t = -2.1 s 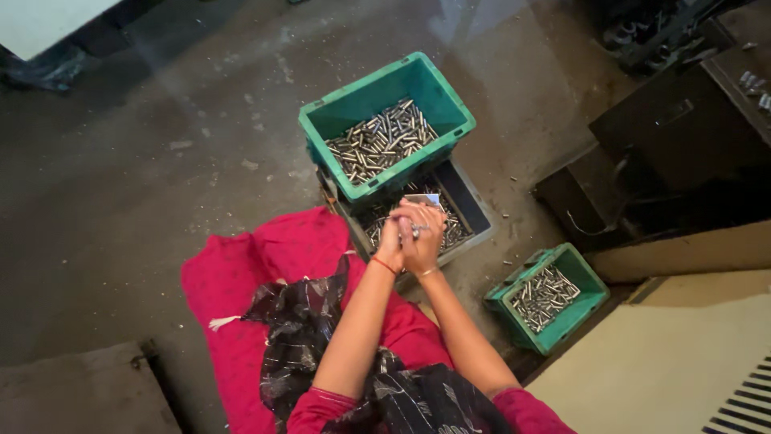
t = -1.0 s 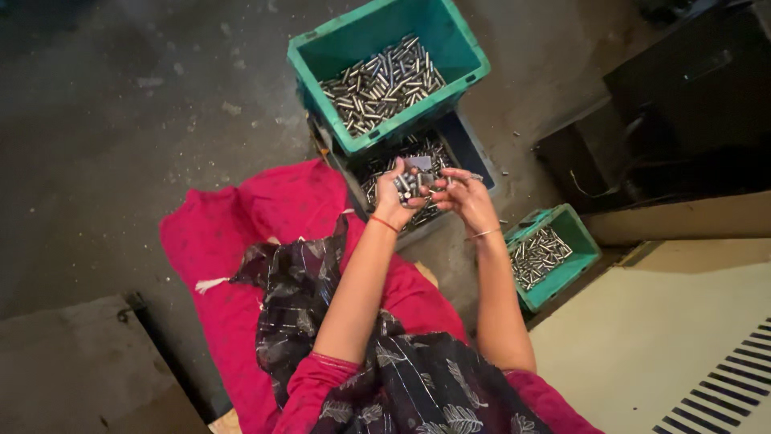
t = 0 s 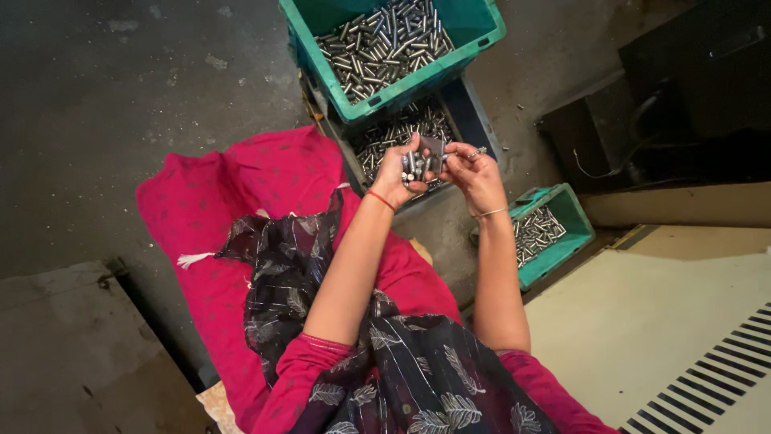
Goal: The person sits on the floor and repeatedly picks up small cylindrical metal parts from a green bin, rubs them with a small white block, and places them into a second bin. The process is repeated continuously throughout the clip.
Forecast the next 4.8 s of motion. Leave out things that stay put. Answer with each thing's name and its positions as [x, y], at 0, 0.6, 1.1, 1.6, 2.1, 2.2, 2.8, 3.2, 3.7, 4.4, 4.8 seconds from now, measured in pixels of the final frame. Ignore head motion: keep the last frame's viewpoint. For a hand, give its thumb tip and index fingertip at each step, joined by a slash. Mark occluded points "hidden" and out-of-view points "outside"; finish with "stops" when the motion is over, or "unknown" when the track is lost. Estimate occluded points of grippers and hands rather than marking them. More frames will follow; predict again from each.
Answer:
cylindrical metal pin: hidden hidden [439, 154] [440, 155] [445, 161] [452, 165] hidden hidden hidden hidden hidden
cylindrical metal pin: hidden hidden hidden hidden hidden hidden hidden [443, 165] [444, 167] [457, 152] [440, 164]
right hand: [450, 158]/[447, 149] [447, 171]/[452, 141] [446, 156]/[447, 148] [449, 157]/[441, 152] [451, 160]/[442, 153] [448, 169]/[452, 152] [431, 167]/[435, 155] [449, 170]/[445, 161] [448, 169]/[449, 160] [464, 154]/[460, 144] [445, 167]/[444, 160]

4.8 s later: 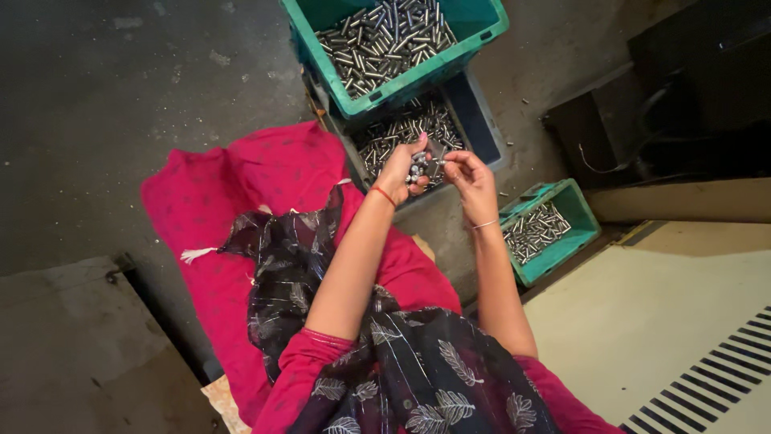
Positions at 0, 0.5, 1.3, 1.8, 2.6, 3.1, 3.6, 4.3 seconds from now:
small flat grey metal block: [435, 152] [437, 155] [430, 140] [433, 143] [426, 146] [432, 143] [434, 150] [406, 129]
handful of cylindrical metal pins: [417, 168] [417, 171] [413, 159] [415, 161] [410, 162] [413, 158] [417, 164] [404, 153]
cylindrical metal pin: hidden hidden hidden hidden hidden hidden [442, 156] [422, 167]
left hand: [421, 134]/[424, 157] [428, 138]/[426, 164] [414, 126]/[422, 147] [416, 129]/[422, 152] [412, 125]/[422, 149] [414, 130]/[423, 151] [421, 135]/[427, 154] [388, 118]/[405, 132]
right hand: [447, 165]/[446, 158] [445, 166]/[449, 170] [413, 176]/[417, 162] [452, 158]/[451, 145] [416, 180]/[419, 165] [425, 176]/[423, 167] [443, 161]/[441, 151] [424, 173]/[426, 163]

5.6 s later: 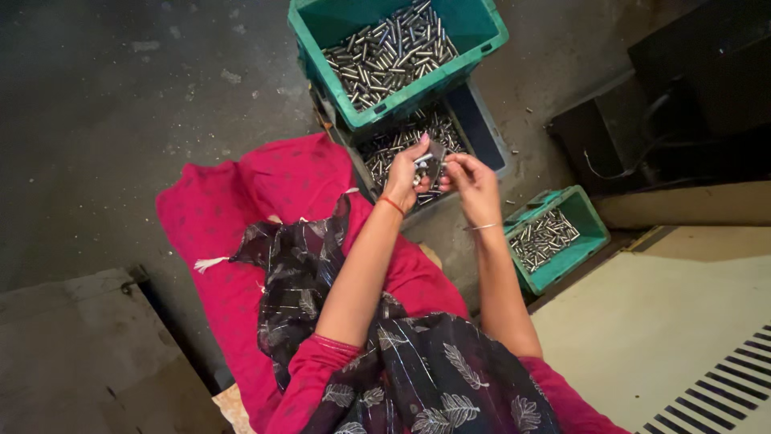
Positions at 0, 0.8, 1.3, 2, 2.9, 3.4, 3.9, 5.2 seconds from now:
right hand: [449, 160]/[443, 157] [452, 164]/[447, 155] [443, 170]/[439, 164] [415, 180]/[425, 167] [446, 169]/[442, 164] [424, 177]/[425, 161] [456, 164]/[459, 144] [435, 173]/[439, 169]

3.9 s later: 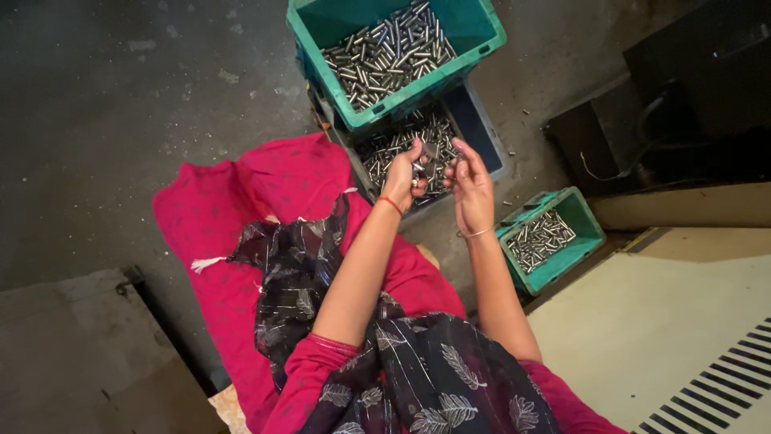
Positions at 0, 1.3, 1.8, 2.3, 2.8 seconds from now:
cylindrical metal pin: hidden [423, 173] [448, 167] [446, 169] hidden
right hand: [457, 165]/[460, 145] [435, 174]/[440, 169] [461, 168]/[459, 164] [444, 170]/[440, 163] [422, 174]/[427, 160]

